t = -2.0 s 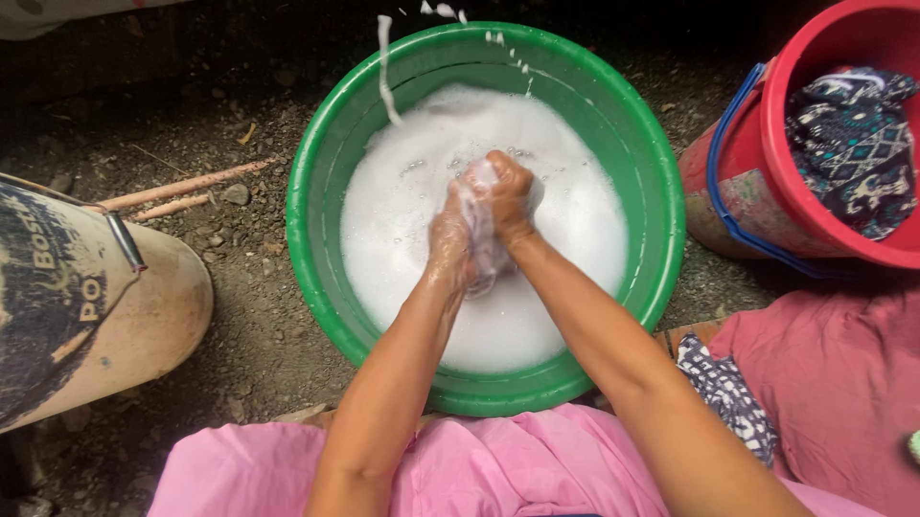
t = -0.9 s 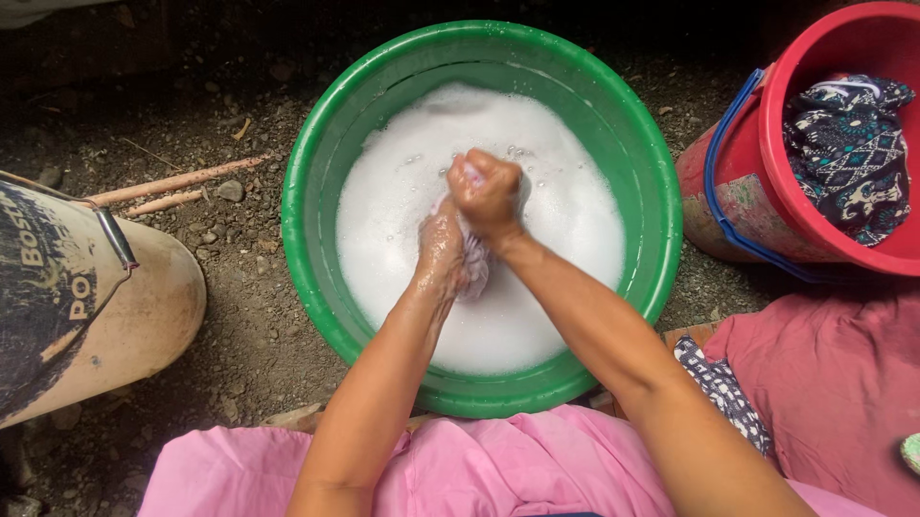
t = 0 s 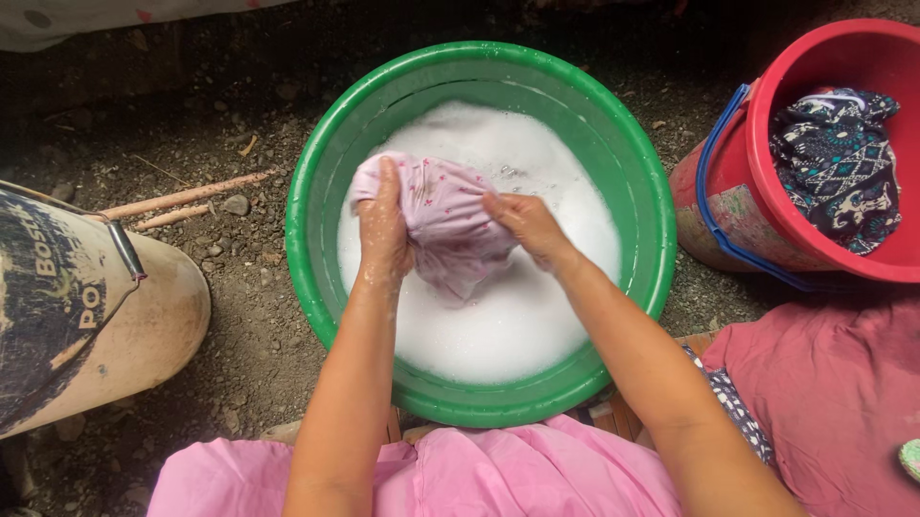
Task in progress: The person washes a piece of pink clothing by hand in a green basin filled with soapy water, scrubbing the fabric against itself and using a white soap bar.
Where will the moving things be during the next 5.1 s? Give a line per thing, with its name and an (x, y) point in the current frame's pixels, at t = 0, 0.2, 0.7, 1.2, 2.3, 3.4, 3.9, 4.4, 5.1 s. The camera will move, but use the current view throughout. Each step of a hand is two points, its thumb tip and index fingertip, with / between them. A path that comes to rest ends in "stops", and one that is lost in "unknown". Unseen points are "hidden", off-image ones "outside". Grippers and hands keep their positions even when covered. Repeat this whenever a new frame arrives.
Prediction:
light pink garment: (446, 223) (455, 207) (471, 232) (454, 229) (445, 227) (445, 225) (455, 236) (461, 221) (462, 223)
left hand: (384, 162)/(404, 162) (377, 170)/(399, 159) (421, 171)/(449, 182) (412, 169)/(437, 183) (434, 189)/(451, 194) (431, 194)/(447, 193) (432, 190)/(455, 205) (404, 171)/(425, 180) (446, 189)/(464, 190)
right hand: (485, 198)/(478, 217) (497, 192)/(497, 206) (503, 206)/(518, 214) (471, 220)/(466, 235) (419, 209)/(433, 216) (418, 217)/(426, 219) (437, 181)/(443, 194) (489, 184)/(471, 180) (458, 181)/(467, 195)

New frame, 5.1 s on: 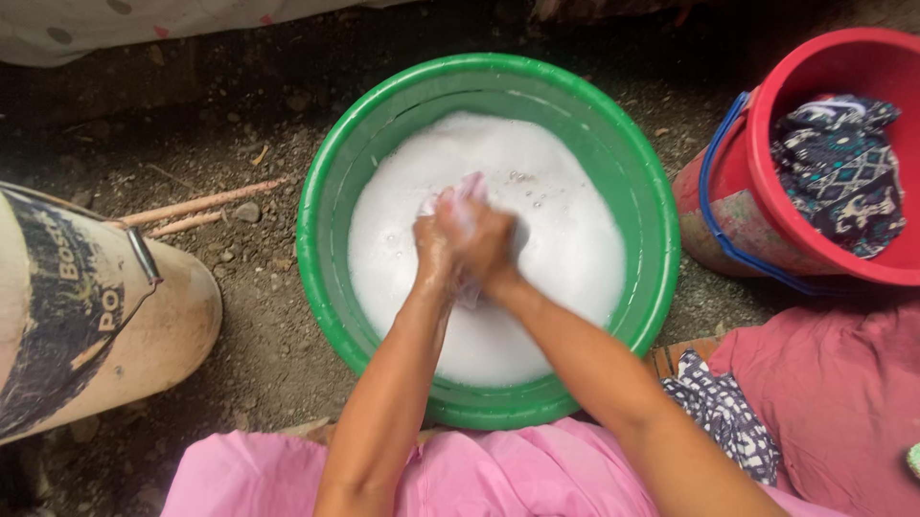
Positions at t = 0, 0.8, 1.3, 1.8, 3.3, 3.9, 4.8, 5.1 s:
light pink garment: (463, 230) (467, 250) (473, 228) (471, 241) (460, 249) (475, 234) (458, 257) (463, 263)
left hand: (447, 197)/(464, 198) (439, 210)/(457, 218) (464, 203)/(484, 217) (458, 209)/(464, 208) (442, 198)/(466, 211) (423, 176)/(471, 193) (431, 202)/(451, 218) (449, 210)/(466, 219)
right hand: (458, 189)/(467, 202) (450, 170)/(467, 192) (489, 142)/(492, 145) (482, 226)/(479, 232) (443, 200)/(449, 220) (499, 206)/(494, 196) (439, 188)/(449, 190) (436, 175)/(446, 177)

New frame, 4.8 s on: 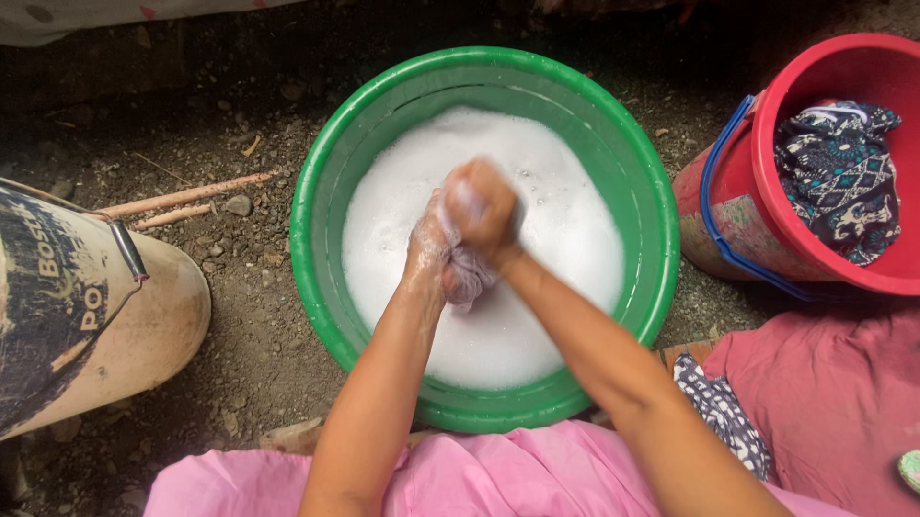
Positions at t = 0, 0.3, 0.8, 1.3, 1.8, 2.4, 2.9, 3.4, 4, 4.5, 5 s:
light pink garment: (464, 256) (468, 261) (463, 244) (489, 241) (466, 234) (471, 238) (470, 257) (480, 231) (477, 244) (468, 219) (463, 256)
left hand: (437, 197)/(457, 215) (455, 206)/(473, 216) (438, 191)/(466, 202) (457, 181)/(494, 185) (410, 180)/(430, 184) (434, 194)/(459, 204) (461, 207)/(473, 214) (441, 206)/(451, 223) (447, 191)/(479, 209) (421, 163)/(468, 178) (437, 193)/(460, 203)
right hand: (449, 186)/(460, 188) (446, 172)/(457, 175) (444, 201)/(452, 204) (538, 146)/(535, 163) (486, 226)/(485, 218) (451, 181)/(459, 203) (457, 163)/(472, 196) (424, 208)/(447, 235) (479, 156)/(489, 178) (503, 157)/(496, 175) (445, 164)/(460, 202)

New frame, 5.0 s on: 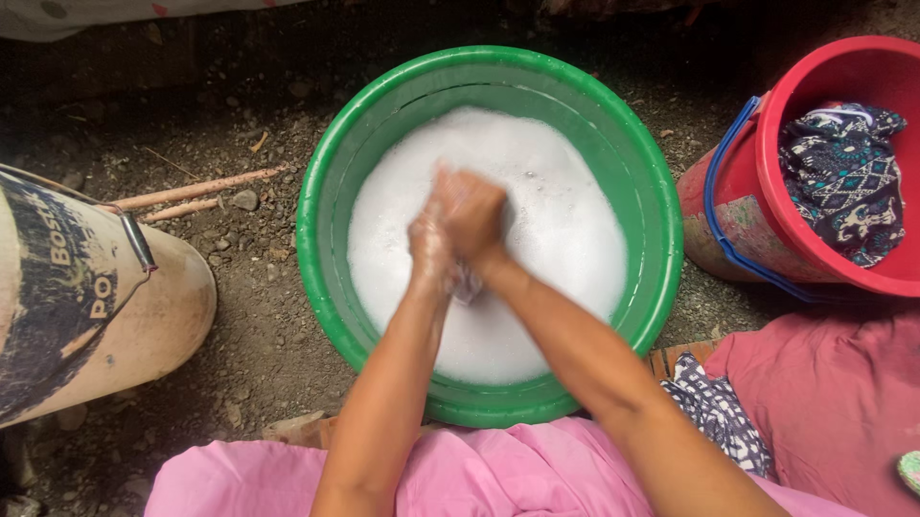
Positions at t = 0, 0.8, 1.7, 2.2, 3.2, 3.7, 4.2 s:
light pink garment: (463, 256) (444, 227) (467, 237) (485, 239) (478, 222) (461, 250) (443, 236)
left hand: (437, 193)/(460, 203) (431, 168)/(442, 206) (450, 186)/(458, 209) (475, 187)/(501, 205) (427, 178)/(448, 184) (451, 195)/(470, 214) (403, 167)/(434, 175)
right hand: (445, 164)/(460, 201) (472, 180)/(473, 197) (471, 177)/(470, 195) (519, 139)/(523, 169) (515, 193)/(496, 180) (451, 189)/(462, 203) (561, 185)/(550, 203)

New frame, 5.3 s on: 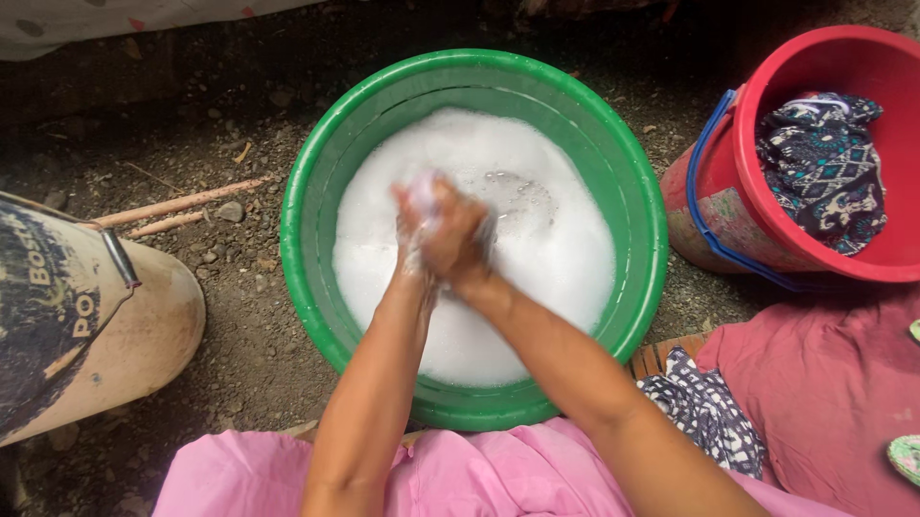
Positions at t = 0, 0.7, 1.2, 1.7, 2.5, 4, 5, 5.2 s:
light pink garment: (434, 223) (440, 228) (471, 193) (444, 229) (467, 235) (453, 230) (454, 230) (461, 234)
left hand: (435, 181)/(453, 186) (421, 181)/(439, 180) (406, 171)/(443, 180) (434, 188)/(466, 195) (433, 179)/(479, 193) (453, 213)/(462, 228) (423, 171)/(440, 182) (420, 163)/(437, 175)
right hand: (412, 189)/(434, 166) (418, 187)/(432, 186) (492, 155)/(479, 141) (421, 189)/(430, 177) (437, 131)/(469, 149) (440, 180)/(448, 201) (479, 167)/(455, 192) (485, 173)/(445, 201)

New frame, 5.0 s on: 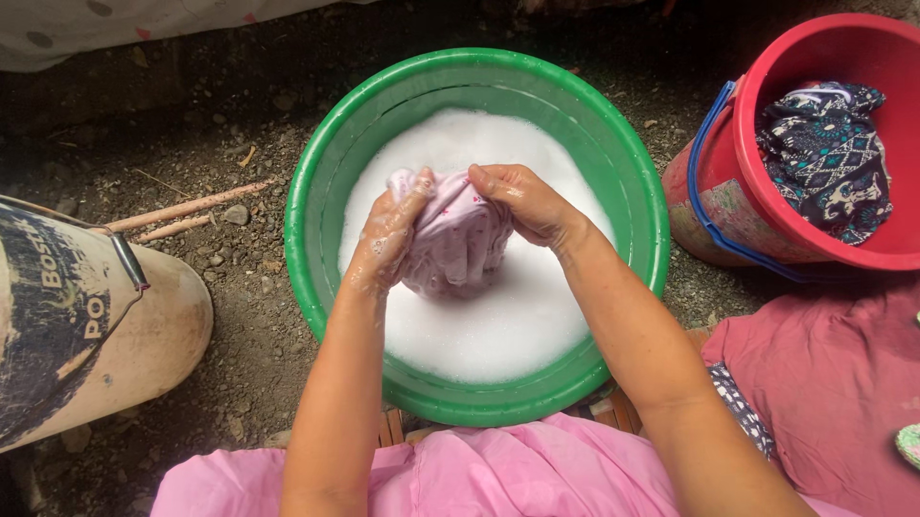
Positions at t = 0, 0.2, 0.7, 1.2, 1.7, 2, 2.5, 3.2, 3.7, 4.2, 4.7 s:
left hand: (421, 173)/(439, 184) (418, 165)/(435, 176) (425, 173)/(448, 183) (420, 176)/(453, 180) (428, 193)/(458, 204) (447, 178)/(474, 177) (447, 193)/(472, 207) (416, 197)/(454, 198) (435, 185)/(471, 185) (415, 181)/(440, 192) (431, 201)/(456, 215)
right hand: (476, 167)/(454, 193) (482, 173)/(444, 202) (473, 168)/(464, 164) (472, 146)/(465, 135) (432, 158)/(449, 176) (512, 150)/(496, 154) (445, 167)/(454, 197) (401, 214)/(430, 247) (523, 151)/(515, 167) (483, 165)/(489, 177) (415, 207)/(438, 234)

